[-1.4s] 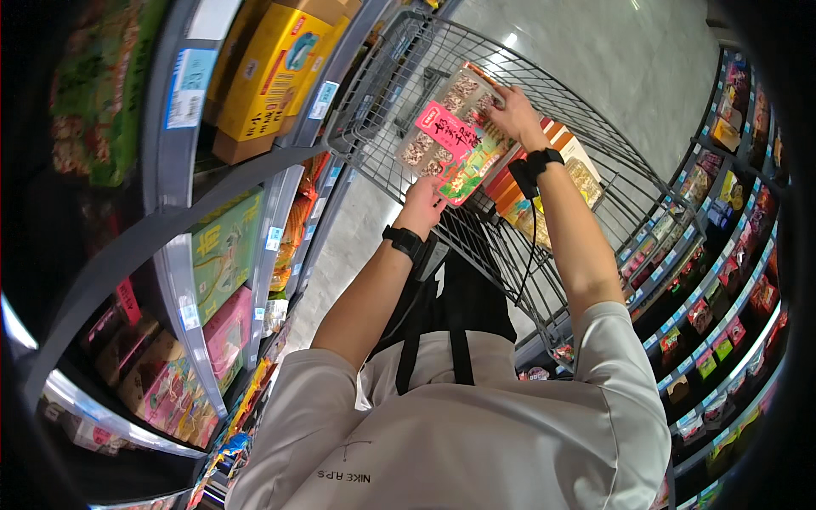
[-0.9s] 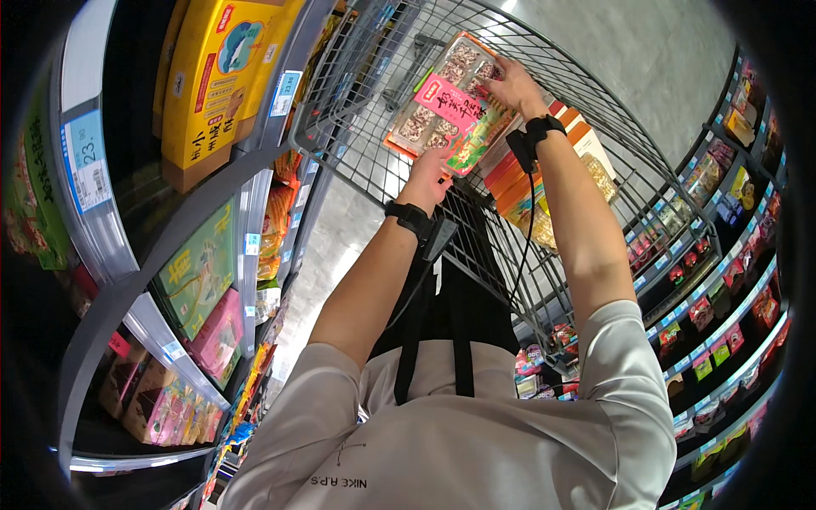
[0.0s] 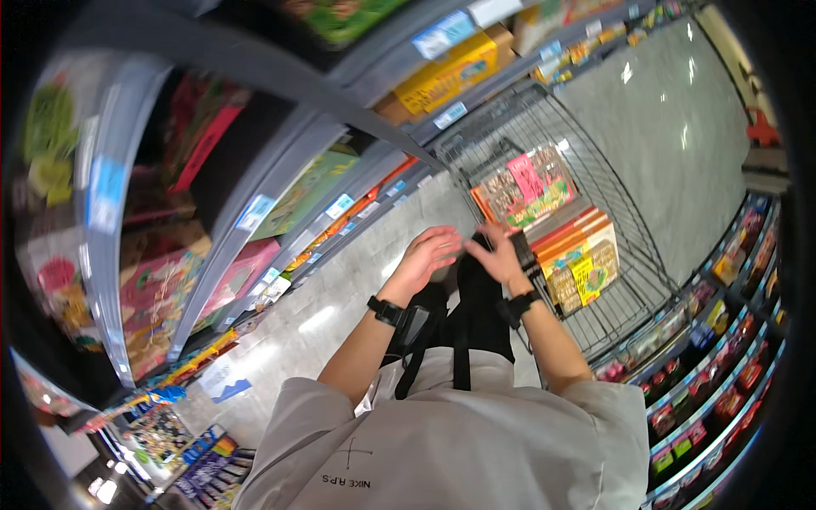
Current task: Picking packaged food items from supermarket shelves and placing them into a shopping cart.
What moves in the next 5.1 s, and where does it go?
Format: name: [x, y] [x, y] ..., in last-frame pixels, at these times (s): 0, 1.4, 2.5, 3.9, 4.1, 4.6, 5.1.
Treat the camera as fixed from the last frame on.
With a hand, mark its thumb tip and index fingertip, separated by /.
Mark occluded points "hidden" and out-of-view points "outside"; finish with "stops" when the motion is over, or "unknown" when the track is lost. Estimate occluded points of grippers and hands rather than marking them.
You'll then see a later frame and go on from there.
pink gift box tied with string: [159, 204] [176, 249] [170, 270] [409, 272] [491, 240] [537, 196] [528, 186]
left hand: [445, 235]/[452, 229] [188, 303]/[168, 285] [183, 311]/[174, 300] [388, 284]/[365, 232] [462, 246]/[444, 204] [512, 216]/[491, 187] [503, 217]/[495, 206]
right hand: [469, 245]/[479, 228] [183, 262]/[171, 218] [200, 280]/[170, 238] [446, 279]/[449, 246] [524, 238]/[511, 235] [549, 211]/[539, 208] [547, 203]/[545, 199]

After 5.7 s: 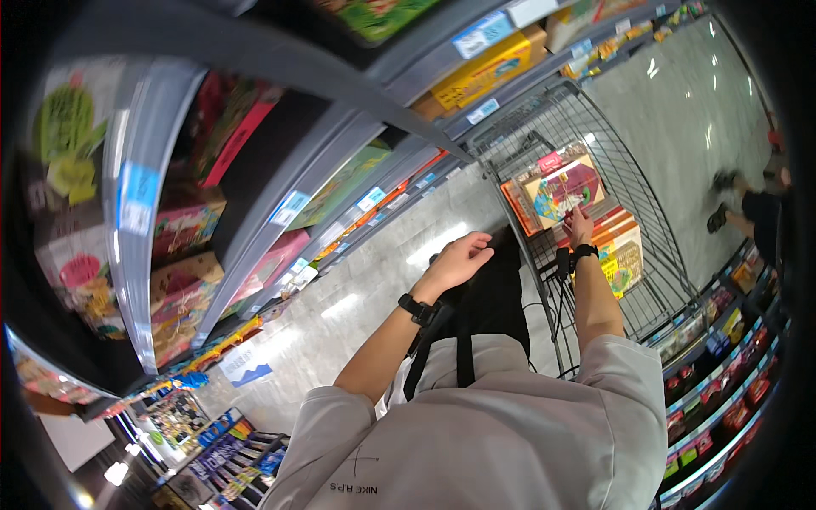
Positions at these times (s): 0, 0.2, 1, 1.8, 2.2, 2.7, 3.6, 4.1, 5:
pink gift box tied with string: [565, 191] [566, 186] [560, 188] [543, 186] [550, 193] [543, 208] [534, 201] [547, 193] [546, 204]
left hand: [491, 252]/[488, 239] [447, 259]/[446, 246] [548, 214]/[540, 190] [549, 212]/[539, 204] [558, 228]/[544, 216] [546, 227]/[540, 232] [536, 230]/[523, 215] [529, 243]/[538, 235] [221, 312]/[204, 305]
right hand: [573, 206]/[570, 208] [560, 206]/[560, 207] [558, 208]/[563, 206] [560, 198]/[566, 181] [568, 198]/[574, 180] [571, 202]/[576, 201] [565, 200]/[560, 215] [567, 219]/[595, 210] [239, 281]/[232, 252]

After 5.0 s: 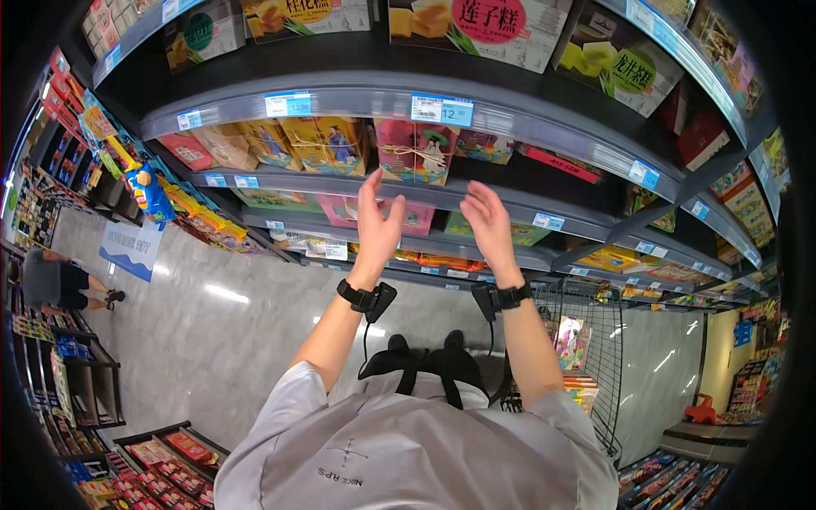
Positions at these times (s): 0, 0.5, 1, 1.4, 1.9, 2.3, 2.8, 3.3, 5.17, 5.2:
pink gift box tied with string: [414, 150] [414, 151] [413, 154] [419, 182] [485, 236] [512, 288] [543, 321] [548, 334] [550, 346] [550, 346]
wire shopping cart: [576, 363] [576, 363] [576, 363] [576, 363] [576, 363] [576, 363] [576, 363] [576, 363] [574, 386] [576, 382]
left hand: [399, 200]/[380, 173] [408, 180]/[367, 144] [386, 191]/[371, 165] [399, 211]/[380, 183] [465, 265]/[450, 222] [530, 288]/[527, 251] [590, 324]/[573, 294] [596, 341]/[584, 313] [485, 303]/[484, 293] [471, 299]/[468, 290]
right hand: [462, 207]/[472, 186] [429, 170]/[447, 149] [442, 192]/[457, 156] [440, 213]/[460, 183] [518, 258]/[520, 242] [572, 307]/[569, 295] [589, 364]/[578, 366] [590, 364]/[581, 372] [526, 395]/[529, 395] [526, 395]/[530, 394]

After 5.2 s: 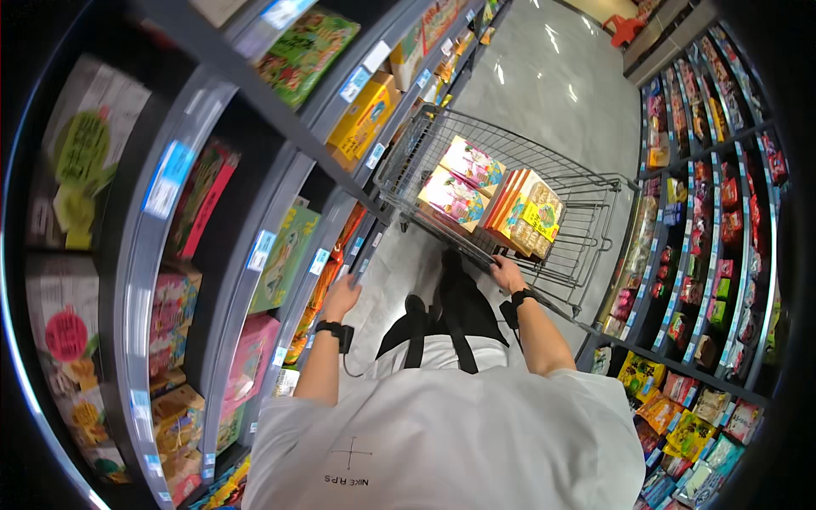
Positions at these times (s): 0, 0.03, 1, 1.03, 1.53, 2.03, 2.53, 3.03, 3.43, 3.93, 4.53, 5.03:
gold gift box tied with string: [177, 414] [177, 414] [177, 414] [177, 414] [177, 414] [177, 414] [177, 414] [177, 414] [177, 414] [183, 419] [188, 429] [194, 429]
wire shopping cart: [507, 207] [503, 203] [503, 238] [502, 240] [494, 268] [467, 310] [442, 316] [436, 320] [427, 326] stops
left hand: [365, 281]/[356, 274] [357, 292]/[349, 286] [388, 430]/[388, 428] [387, 431]/[388, 430] [369, 440]/[369, 436] [346, 455]/[347, 452] [319, 444]/[319, 441] [299, 446]/[297, 439] [251, 458]/[237, 445] [210, 451]/[186, 444] [217, 450]/[191, 451] [223, 453]/[199, 446]
right hand: [489, 264]/[493, 256] [490, 264]/[493, 254] [486, 286]/[489, 282] [486, 288]/[489, 283] [477, 309]/[481, 306] [457, 348]/[466, 345] [443, 366]/[457, 354] [433, 366]/[443, 348] [263, 393]/[256, 372] [189, 418]/[169, 390] [201, 434]/[176, 409] [207, 432]/[183, 414]

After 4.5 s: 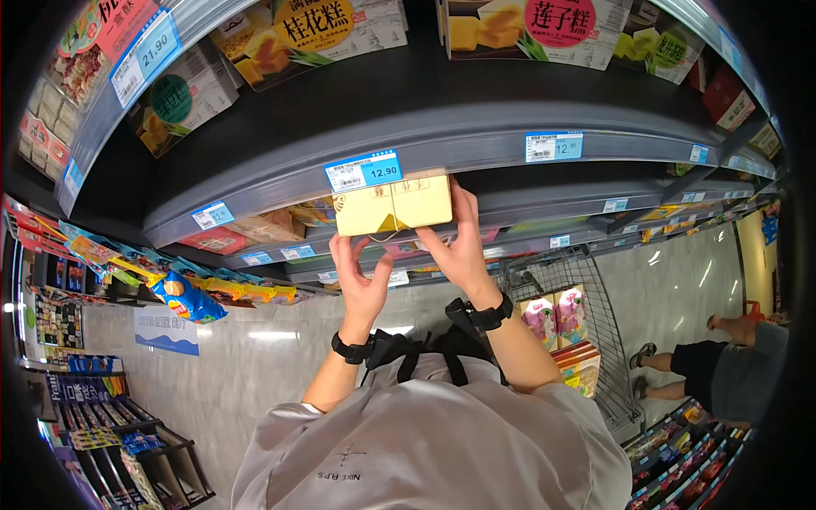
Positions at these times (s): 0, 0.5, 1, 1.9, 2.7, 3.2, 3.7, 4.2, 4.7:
gold gift box tied with string: [393, 204] [400, 213] [433, 285] [537, 348] [545, 335] [537, 325] stops
left hand: [387, 256]/[353, 221] [388, 265]/[366, 228] [388, 322]/[368, 293] [523, 338]/[518, 313] [533, 350]/[527, 341] [527, 344]/[525, 335] [531, 349]/[526, 338] [530, 356]/[524, 339] [489, 336]/[487, 326]
right hand: [421, 226]/[447, 180] [428, 232]/[444, 191] [441, 305]/[468, 275] [553, 363]/[560, 352] [556, 336]/[559, 330] [549, 321]/[548, 319] [548, 326]/[549, 327] [553, 322]/[563, 320] [543, 352]/[557, 348]

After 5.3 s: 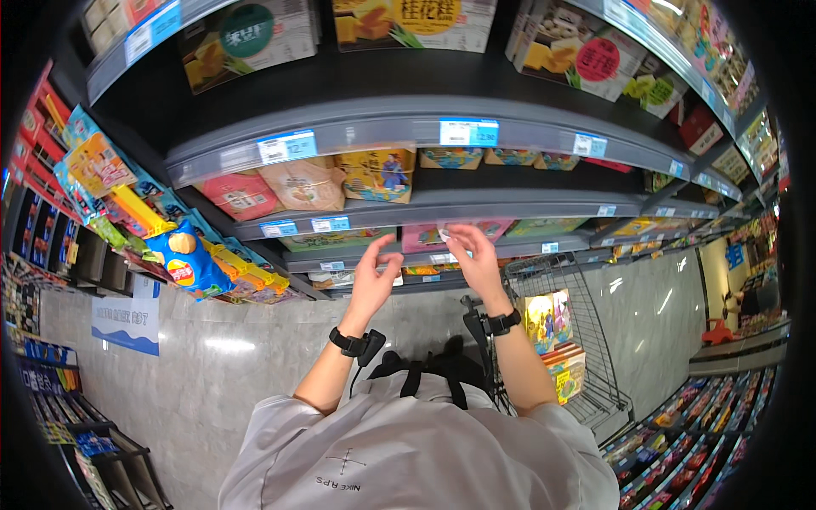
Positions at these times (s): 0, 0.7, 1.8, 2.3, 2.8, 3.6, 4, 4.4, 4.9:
gold gift box tied with string: [377, 175] [378, 181] [397, 209] [435, 255] [518, 302] [575, 327] [570, 318] stops
left hand: [402, 260]/[394, 238] [372, 210]/[348, 185] [376, 226]/[356, 191] [408, 285]/[392, 247] [496, 301]/[487, 284] [566, 326]/[552, 324] [560, 326]/[550, 316] [546, 336]/[557, 319] [540, 334]/[554, 319]
right hand: [451, 243]/[453, 229] [396, 184]/[408, 159] [418, 221]/[430, 178] [455, 291]/[470, 250] [530, 319]/[538, 304] [575, 353]/[567, 350] [572, 340]/[564, 339] [564, 334]/[555, 340] [566, 335]/[557, 340]

